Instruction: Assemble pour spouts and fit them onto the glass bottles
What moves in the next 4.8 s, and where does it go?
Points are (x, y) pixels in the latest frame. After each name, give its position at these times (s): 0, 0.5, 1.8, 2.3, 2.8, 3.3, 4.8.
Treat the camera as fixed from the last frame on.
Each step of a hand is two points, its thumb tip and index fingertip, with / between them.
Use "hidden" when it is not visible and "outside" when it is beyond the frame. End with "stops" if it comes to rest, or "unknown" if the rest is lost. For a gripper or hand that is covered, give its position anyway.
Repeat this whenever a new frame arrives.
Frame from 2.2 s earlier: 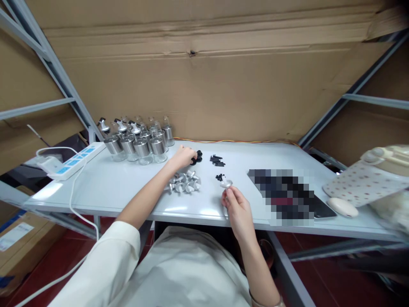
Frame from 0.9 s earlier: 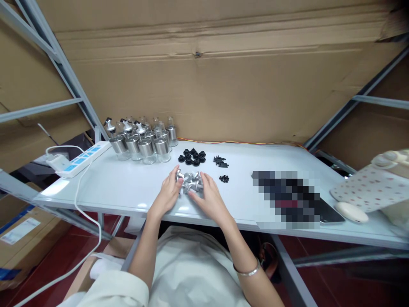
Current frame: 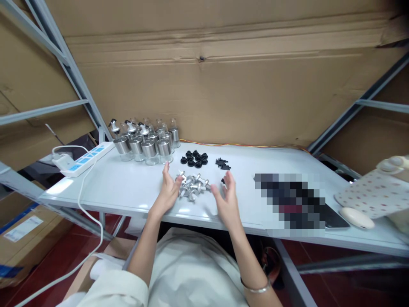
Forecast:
glass bottle with steel sleeve: (150, 151) (150, 151) (220, 200) (222, 200) (224, 202) hidden (180, 171)
metal pour spout: (144, 130) (144, 130) (224, 176) (227, 173) (228, 175) (228, 175) (245, 186)
left hand: (180, 175)/(167, 161) (154, 138)/(143, 126) (224, 188)/(220, 172) (229, 181)/(230, 177) (228, 182)/(227, 175) (225, 178)/(227, 181) (177, 151)/(168, 149)
right hand: (212, 185)/(227, 171) (239, 190)/(247, 180) (246, 192)/(244, 184) (230, 181)/(219, 166) (230, 177)/(218, 170) (225, 177)/(218, 171) (249, 184)/(243, 184)

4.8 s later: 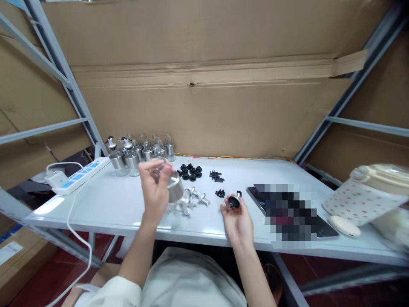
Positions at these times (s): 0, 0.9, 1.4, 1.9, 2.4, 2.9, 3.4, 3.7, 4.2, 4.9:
glass bottle with steel sleeve: (173, 186) (147, 162) stops
metal pour spout: (236, 199) (230, 199) (227, 203) (215, 209) (211, 214) (221, 225) (215, 217) (214, 217) (212, 210) (210, 211)
black round stopper: (233, 203) (227, 202) (227, 211) hidden hidden hidden (214, 223) (214, 223) (214, 214) hidden
thin black spout lever: hidden hidden hidden (218, 203) (213, 207) (222, 216) (223, 183) (218, 185) (218, 183) hidden
left hand: (170, 168)/(161, 165) (145, 147)/(138, 143) (221, 209)/(208, 202) (220, 210)/(218, 212) (226, 222)/(213, 227) (235, 239)/(218, 234) (229, 226)/(223, 227) (229, 226)/(224, 226) (223, 216)/(219, 212) (216, 208)/(212, 210)
right hand: (240, 197)/(235, 196) (236, 194)/(229, 192) (232, 199)/(225, 196) (218, 205)/(215, 196) (214, 212)/(207, 200) (229, 202)/(219, 211) (229, 180)/(223, 181) (228, 182)/(223, 181) (228, 184)/(219, 184) (215, 184)/(209, 184)

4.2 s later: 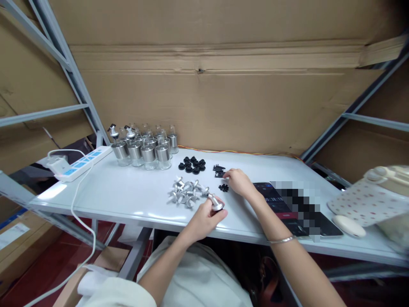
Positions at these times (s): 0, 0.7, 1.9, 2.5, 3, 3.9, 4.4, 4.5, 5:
metal pour spout: (215, 204) (214, 205) (231, 219) (224, 215) stops
left hand: (227, 210)/(223, 206) (221, 202)/(216, 204) (233, 224)/(234, 226) (232, 217)/(230, 223) stops
right hand: (231, 178)/(222, 178) (219, 177)/(213, 178) (236, 191)/(233, 197) (234, 193)/(226, 186) (233, 195)/(231, 192) (234, 194)/(229, 191) (233, 194)/(228, 191) (233, 194)/(230, 188) (229, 194)/(228, 184)

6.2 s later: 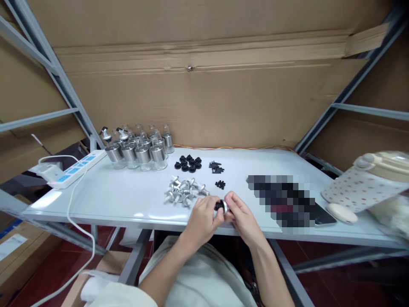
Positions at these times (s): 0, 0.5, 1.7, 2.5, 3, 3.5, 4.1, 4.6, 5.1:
metal pour spout: (224, 206) (216, 207) (221, 210) (227, 206) (227, 207) (215, 206) hidden hidden hidden
black round stopper: (219, 206) (212, 206) (213, 208) (178, 150) (180, 157) (181, 157) hidden hidden hidden
left hand: (220, 206)/(222, 205) (212, 200)/(207, 208) (215, 202)/(208, 213) (173, 151)/(178, 150) (181, 159)/(179, 157) (182, 160)/(180, 159) (181, 205)/(186, 164) (180, 210)/(191, 176) (125, 137)/(115, 132)
right hand: (225, 195)/(228, 206) (220, 203)/(222, 211) (223, 215)/(219, 212) (233, 203)/(230, 200) (233, 204)/(228, 201) (219, 206)/(218, 205) (189, 208)/(202, 183) (185, 203)/(191, 181) (200, 193)/(203, 182)

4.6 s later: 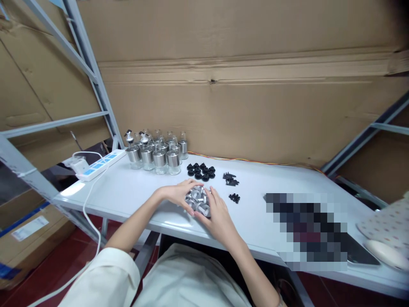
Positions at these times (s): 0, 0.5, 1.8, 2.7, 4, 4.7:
glass bottle with steel sleeve: (147, 157) (149, 158) (233, 229) (232, 223) (236, 219) (145, 158)
metal pour spout with black fittings: (144, 137) (143, 139) (237, 201) (236, 192) (252, 198) (247, 203)
left hand: (192, 218)/(205, 185) (147, 141)/(139, 135) (247, 212)/(248, 197) (244, 201)/(239, 195) (249, 201)/(244, 195) (145, 138)/(141, 134)
right hand: (197, 211)/(204, 189) (215, 204)/(219, 193) (248, 208)/(243, 201) (233, 202)/(230, 185) (261, 199)/(252, 197) (251, 203)/(247, 201)

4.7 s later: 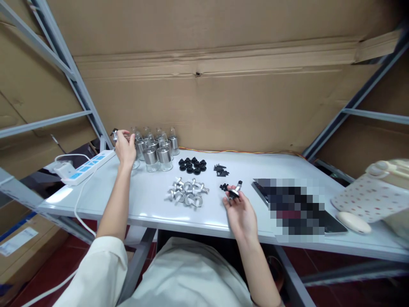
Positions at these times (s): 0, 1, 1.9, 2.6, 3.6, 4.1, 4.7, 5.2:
metal pour spout with black fittings: (235, 191) (214, 184) (226, 190) (218, 207) (222, 199) (215, 203) (218, 214) (218, 210)
left hand: (132, 136)/(128, 133) (198, 209)/(189, 175) (220, 210)/(220, 197) (218, 201)/(217, 207) (227, 209)/(220, 209) (230, 214)/(218, 204) (234, 229)/(217, 225) (225, 225)/(223, 221)
right hand: (239, 191)/(235, 189) (215, 186)/(211, 188) (229, 189)/(224, 190) (220, 204)/(223, 218) (225, 201)/(221, 192) (223, 204)/(216, 194) (220, 208)/(212, 199) (223, 201)/(216, 202)

